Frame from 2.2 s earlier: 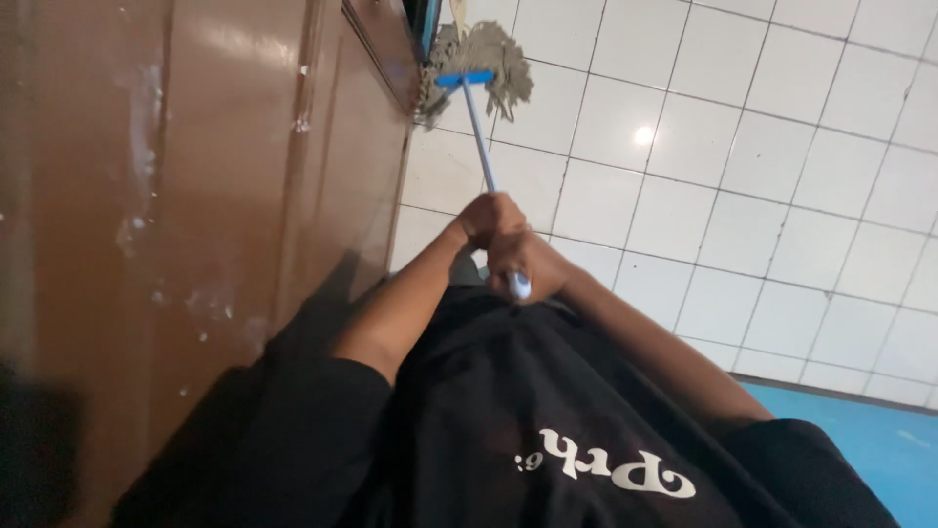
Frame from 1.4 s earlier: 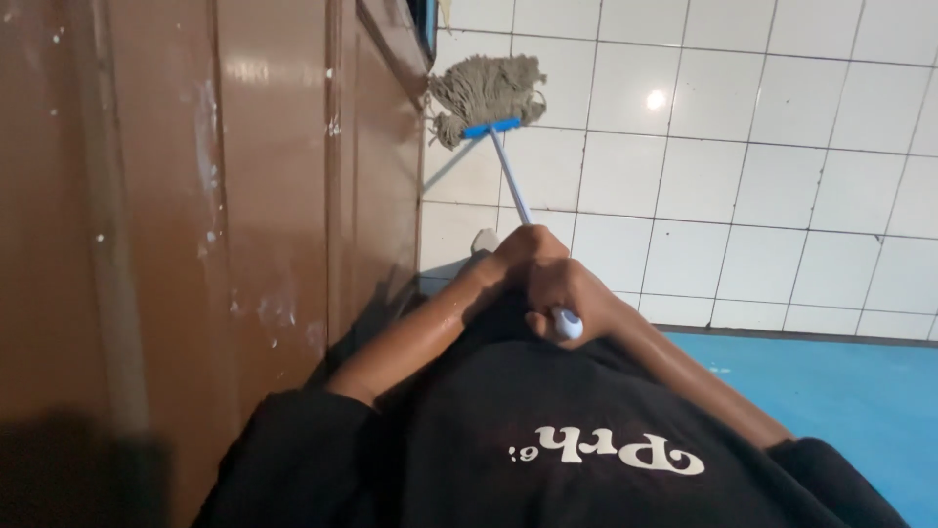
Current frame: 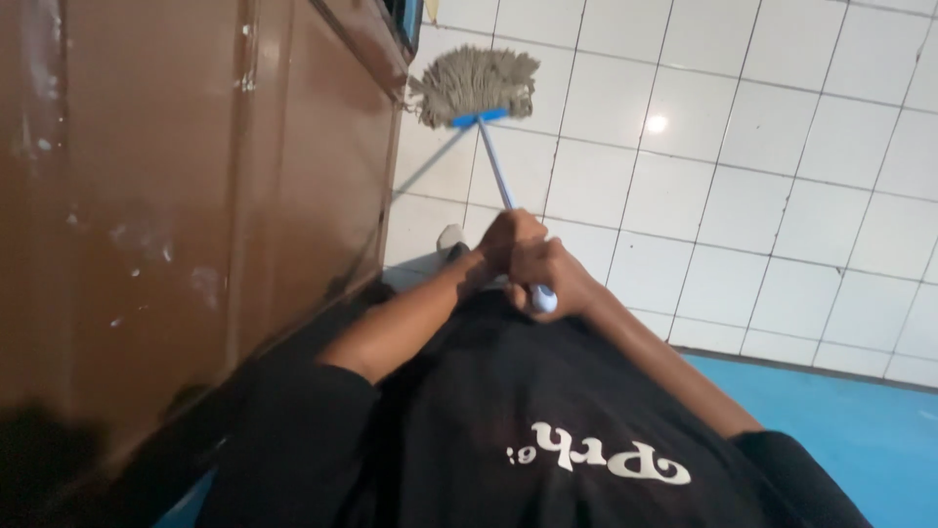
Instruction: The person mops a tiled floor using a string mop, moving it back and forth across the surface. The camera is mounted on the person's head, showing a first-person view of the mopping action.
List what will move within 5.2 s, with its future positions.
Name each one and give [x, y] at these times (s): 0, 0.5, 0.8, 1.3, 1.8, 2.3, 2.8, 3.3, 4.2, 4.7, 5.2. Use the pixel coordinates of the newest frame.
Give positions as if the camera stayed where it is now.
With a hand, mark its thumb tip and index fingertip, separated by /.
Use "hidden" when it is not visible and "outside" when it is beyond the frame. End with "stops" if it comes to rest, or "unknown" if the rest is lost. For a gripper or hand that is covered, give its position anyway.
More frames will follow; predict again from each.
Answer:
string mop with blue handle: [481, 119] [485, 130] [477, 75] [473, 85] [491, 139] [488, 102] [501, 43] [506, 96] [527, 67] [509, 43] [500, 138]
left hand: [536, 237]/[523, 247] [538, 256]/[523, 259] [526, 213]/[522, 213] [541, 229]/[526, 221] [558, 281]/[546, 274] [548, 224]/[538, 229] [551, 145]/[543, 155] [563, 241]/[549, 234] [566, 223]/[555, 222] [551, 186]/[538, 178] [578, 282]/[563, 274]
right hand: [504, 287]/[526, 290] [514, 318]/[536, 322] [497, 256]/[512, 260] [498, 275]/[520, 279] [524, 338]/[544, 344] [522, 262]/[539, 271] [505, 166]/[526, 177] [518, 282]/[535, 283] [530, 258]/[545, 260] [513, 211]/[536, 218] [547, 331]/[567, 341]

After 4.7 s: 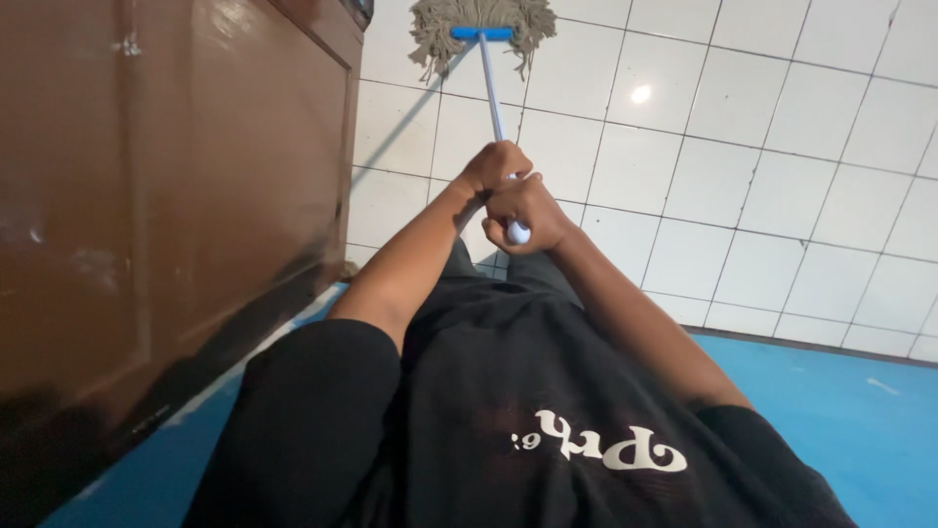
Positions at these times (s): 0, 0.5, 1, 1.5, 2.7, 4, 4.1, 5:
string mop with blue handle: [482, 35] [474, 139] [473, 121] [455, 28] [503, 24] [521, 28] [523, 2] [557, 27]
left hand: [533, 185]/[519, 176] [561, 287]/[546, 278] [549, 278]/[533, 270] [520, 171]/[503, 165] [554, 214]/[543, 205] [552, 162]/[544, 167] [548, 147]/[543, 155] [590, 192]/[585, 194]
right hand: [486, 221]/[512, 228] [521, 355]/[543, 362] [515, 346]/[534, 349] [472, 206]/[499, 213] [526, 242]/[542, 249] [514, 205]/[535, 215] [507, 191]/[531, 197] [562, 218]/[585, 228]

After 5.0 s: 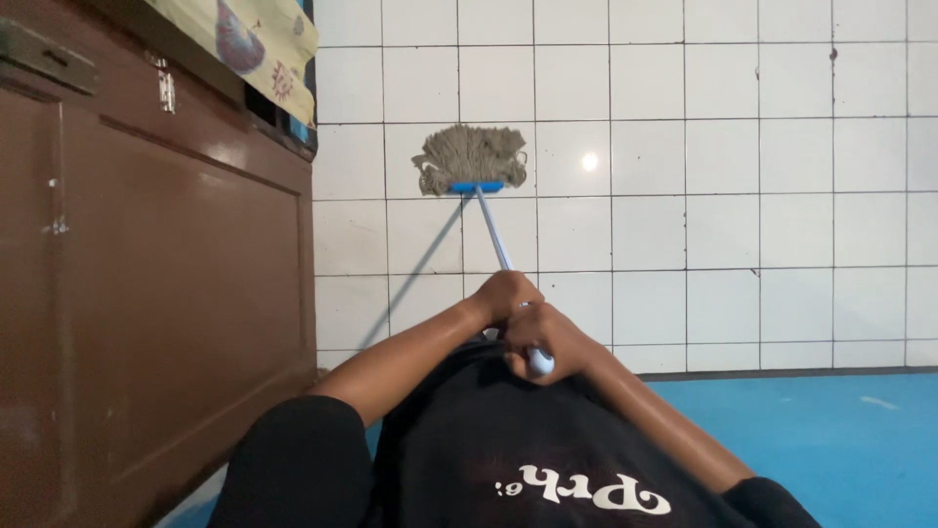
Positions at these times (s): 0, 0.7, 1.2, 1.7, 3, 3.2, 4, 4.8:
string mop with blue handle: [478, 189] [462, 119] [450, 148] [459, 212] [474, 193] [490, 222] [512, 164] [466, 164]
left hand: [538, 306]/[535, 307] [505, 233]/[506, 241] [512, 251]/[515, 253] [525, 314]/[520, 316] [549, 313]/[548, 307] [568, 346]/[567, 340] [564, 288]/[560, 290] [536, 287]/[534, 285]
right hand: [505, 357]/[528, 360] [477, 273]/[497, 271] [485, 297]/[509, 297] [503, 371]/[532, 374] [527, 369]/[550, 372] [550, 401]/[576, 411] [534, 332]/[549, 333] [510, 349]/[533, 346]

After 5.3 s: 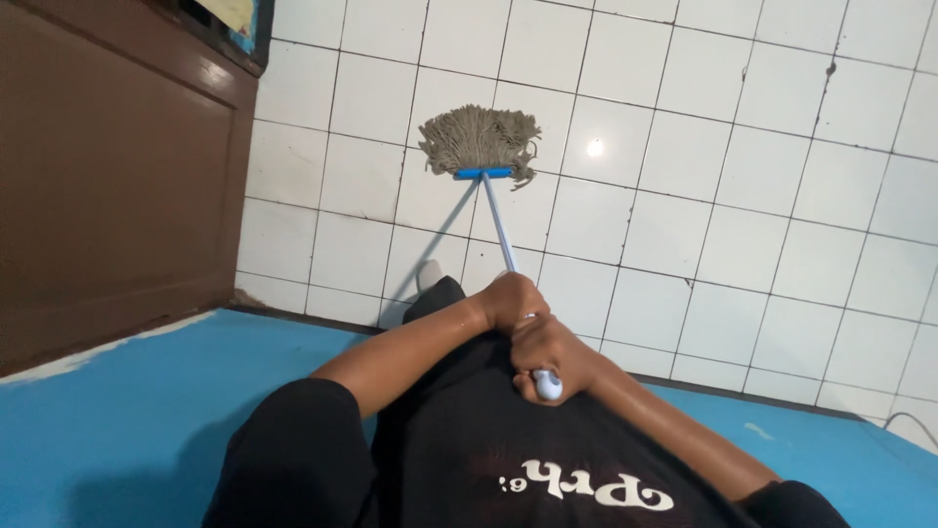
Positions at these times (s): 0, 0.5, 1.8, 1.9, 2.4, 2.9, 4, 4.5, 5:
string mop with blue handle: [484, 175] [484, 108] [518, 186] [522, 184] [546, 113] [526, 101] [523, 114] [526, 51] [542, 143]
left hand: [548, 324]/[543, 316] [510, 233]/[509, 241] [565, 312]/[544, 312] [567, 310]/[546, 309] [559, 239]/[557, 247] [545, 213]/[549, 224] [563, 234]/[559, 247] [547, 187]/[541, 196] [587, 284]/[574, 288]
right hand: [511, 378]/[540, 381] [479, 284]/[499, 280] [527, 355]/[545, 370] [533, 352]/[549, 369] [532, 288]/[542, 277] [503, 257]/[526, 264] [530, 277]/[545, 281] [507, 219]/[527, 223] [538, 310]/[562, 330]

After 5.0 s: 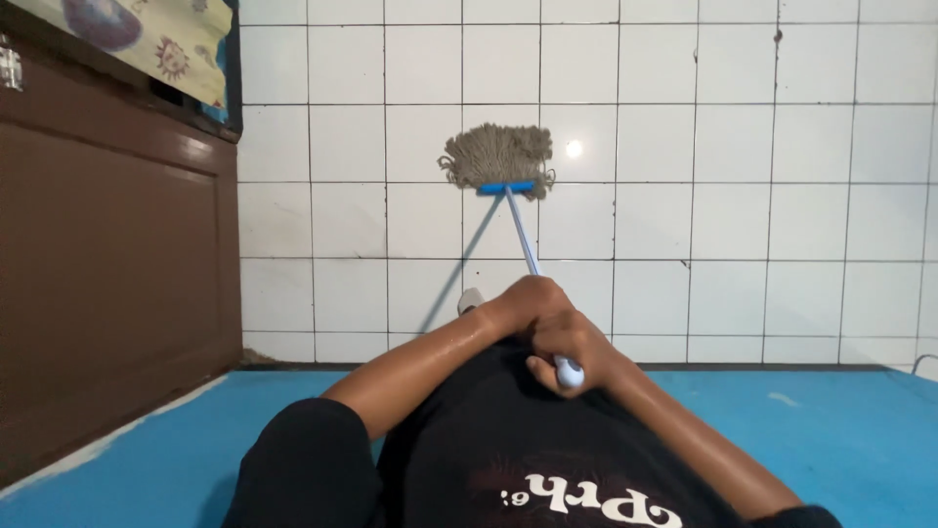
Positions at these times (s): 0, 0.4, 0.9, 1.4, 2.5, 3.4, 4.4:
string mop with blue handle: [507, 189] [520, 204] [520, 113] [505, 122] [504, 161] [520, 149] [488, 119]
left hand: [574, 315]/[562, 319] [576, 316]/[565, 315] [545, 239]/[543, 249] [551, 244]/[545, 249] [555, 288]/[548, 300] [583, 276]/[573, 278] [528, 234]/[534, 252]
right hand: [528, 360]/[555, 374] [536, 350]/[556, 364] [514, 287]/[524, 282] [516, 284]/[534, 290] [525, 352]/[543, 350] [548, 325]/[567, 329] [503, 285]/[525, 285]

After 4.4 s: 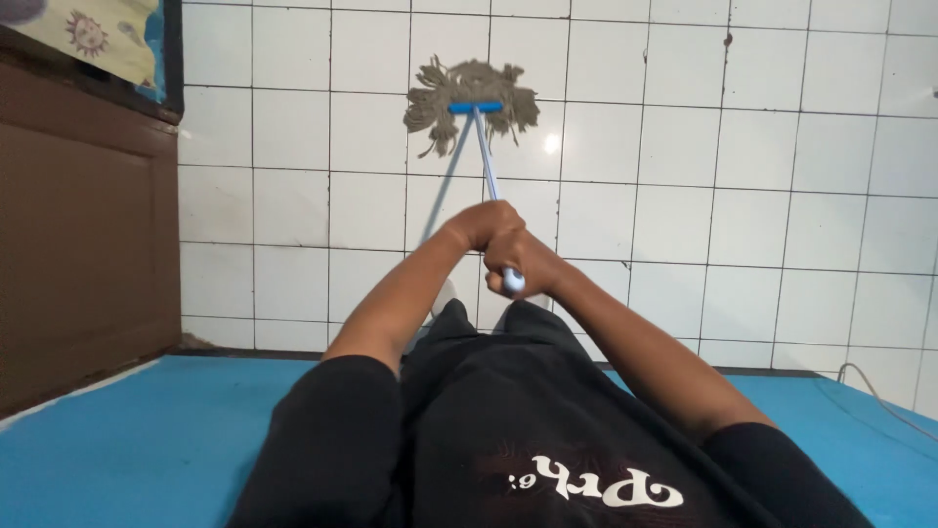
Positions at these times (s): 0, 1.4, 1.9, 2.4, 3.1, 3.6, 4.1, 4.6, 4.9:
string mop with blue handle: [475, 109] [464, 131] [475, 83] [507, 175] [510, 133] [490, 99] [467, 178] [466, 170] [465, 101]
left hand: [511, 228]/[517, 247] [513, 271]/[516, 263] [502, 198]/[507, 200] [574, 301]/[570, 296] [550, 266]/[549, 265] [517, 217]/[519, 225] [538, 314]/[539, 308] [525, 316]/[519, 307] [507, 238]/[507, 239]
right hand: [484, 278]/[506, 279] [486, 301]/[505, 305] [471, 232]/[489, 238] [538, 340]/[566, 353] [522, 301]/[540, 308] [482, 265]/[501, 268] [503, 366]/[534, 372] [488, 367]/[519, 369] [486, 274]/[502, 273]

